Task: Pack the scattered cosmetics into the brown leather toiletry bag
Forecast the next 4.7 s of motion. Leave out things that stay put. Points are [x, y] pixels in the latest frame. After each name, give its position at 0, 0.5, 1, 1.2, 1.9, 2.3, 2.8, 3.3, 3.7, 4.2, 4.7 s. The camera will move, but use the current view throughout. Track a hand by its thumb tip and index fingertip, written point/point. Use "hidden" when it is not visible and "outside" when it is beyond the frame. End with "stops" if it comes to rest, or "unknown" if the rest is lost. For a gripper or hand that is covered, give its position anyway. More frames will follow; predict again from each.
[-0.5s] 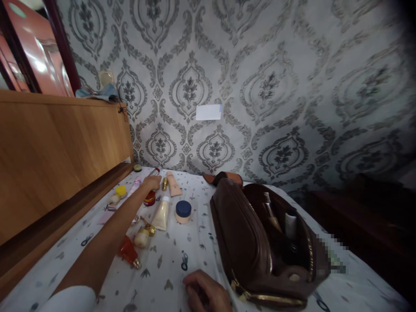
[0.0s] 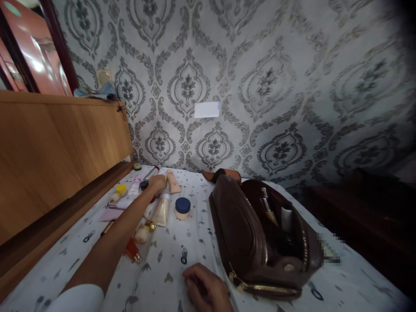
slim gold cosmetic bottle: [161, 179] [156, 177] [179, 247] [179, 253] [181, 258] stops
left hand: [167, 184]/[164, 180] [152, 180]/[150, 183] [169, 245]/[169, 241] [172, 251]/[174, 247] [167, 245]/[161, 262] [171, 257]/[173, 240] [172, 253]/[171, 254] [173, 258]/[174, 249] [173, 256]/[172, 253] [170, 248]/[166, 262] [170, 250]/[168, 259]
right hand: [187, 281]/[182, 283] [186, 278]/[182, 281] [191, 243]/[183, 246] [189, 251]/[188, 262] [185, 257]/[182, 255] stops

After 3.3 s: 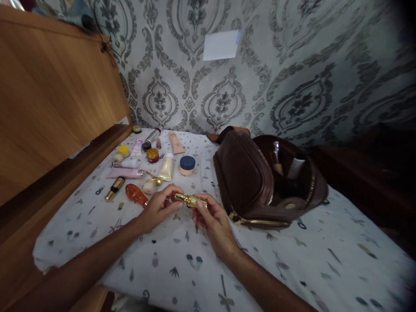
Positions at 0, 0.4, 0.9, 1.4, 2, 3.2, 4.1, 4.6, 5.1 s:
slim gold cosmetic bottle: [190, 200] [190, 201] [191, 201] [191, 202] [188, 203] [183, 204] [185, 204] [205, 199] [210, 197]
left hand: [183, 202]/[183, 196] [183, 201]/[181, 200] [179, 195]/[176, 206] [180, 197]/[178, 204] [180, 202]/[180, 203] [182, 207]/[183, 198] [191, 214]/[187, 210] [193, 195]/[194, 196] [202, 190]/[199, 196]
right hand: [196, 200]/[192, 198] [196, 200]/[192, 199] [196, 199]/[192, 199] [196, 199]/[191, 199] [195, 200]/[190, 202] [190, 206]/[187, 204] [181, 218]/[182, 214] [201, 203]/[205, 200] [223, 198]/[215, 186]

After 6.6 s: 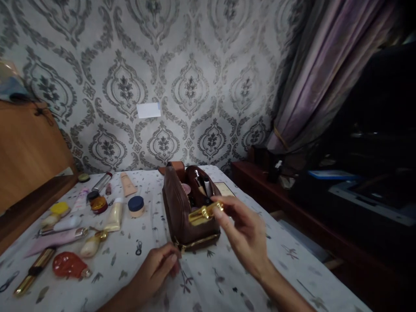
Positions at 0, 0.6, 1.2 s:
slim gold cosmetic bottle: [205, 212] [188, 172] hidden
left hand: [178, 252]/[182, 262] [178, 258]/[182, 268] [179, 260]/[181, 271]
right hand: [214, 206]/[211, 200] [190, 171]/[190, 172] [190, 182]/[186, 183]

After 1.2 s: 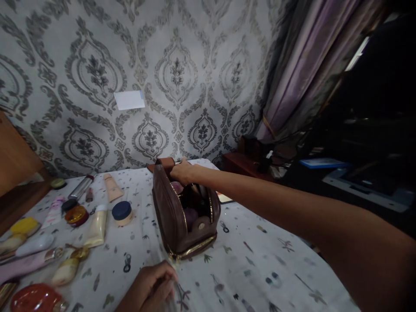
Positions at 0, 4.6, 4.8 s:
right hand: [181, 181]/[176, 182] outside/[68, 311] [104, 279]/[108, 283]

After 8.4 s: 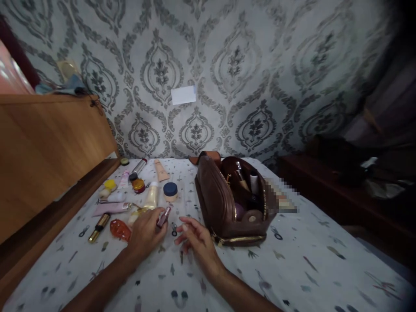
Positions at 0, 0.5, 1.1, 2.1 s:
small pink lip gloss tube: [164, 217] [162, 210] [160, 204] [160, 204]
left hand: [163, 222]/[165, 212] [167, 210]/[166, 202] [157, 194]/[151, 187] [166, 180]/[164, 175]
right hand: [183, 224]/[179, 219] [180, 226]/[175, 225] [178, 228]/[173, 230] [178, 229]/[173, 233]

